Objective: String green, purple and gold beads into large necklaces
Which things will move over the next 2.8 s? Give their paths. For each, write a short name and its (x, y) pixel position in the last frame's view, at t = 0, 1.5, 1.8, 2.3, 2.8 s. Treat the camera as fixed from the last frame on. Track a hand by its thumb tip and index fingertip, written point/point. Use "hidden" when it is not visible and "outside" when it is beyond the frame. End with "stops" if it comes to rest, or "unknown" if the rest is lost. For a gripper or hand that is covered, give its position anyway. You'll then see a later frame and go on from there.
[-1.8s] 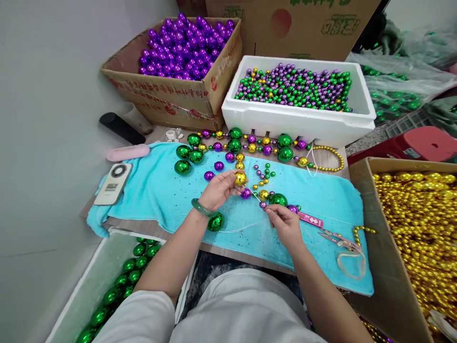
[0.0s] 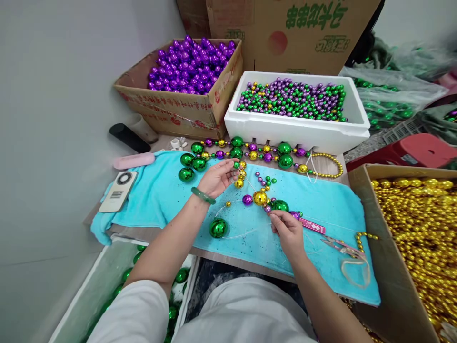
large gold bead: (260, 198) (257, 229) (265, 226) stops
long beading needle with thread: (265, 205) (257, 182) (288, 222) (361, 241) (344, 197)
small green bead: (236, 165) hidden (272, 225) stops
large green bead: (218, 228) hidden (234, 223) (240, 198) (245, 201)
small light purple bead: (268, 209) (250, 237) (250, 237) (246, 205) (252, 211)
left hand: (235, 163)/(238, 161) (263, 186)/(261, 188) (246, 229)/(243, 208) (235, 205)/(246, 197) (213, 185)/(217, 175)
right hand: (271, 215)/(269, 216) (261, 216)/(261, 218) (283, 215)/(280, 216) (393, 241)/(380, 239) (337, 226)/(330, 224)

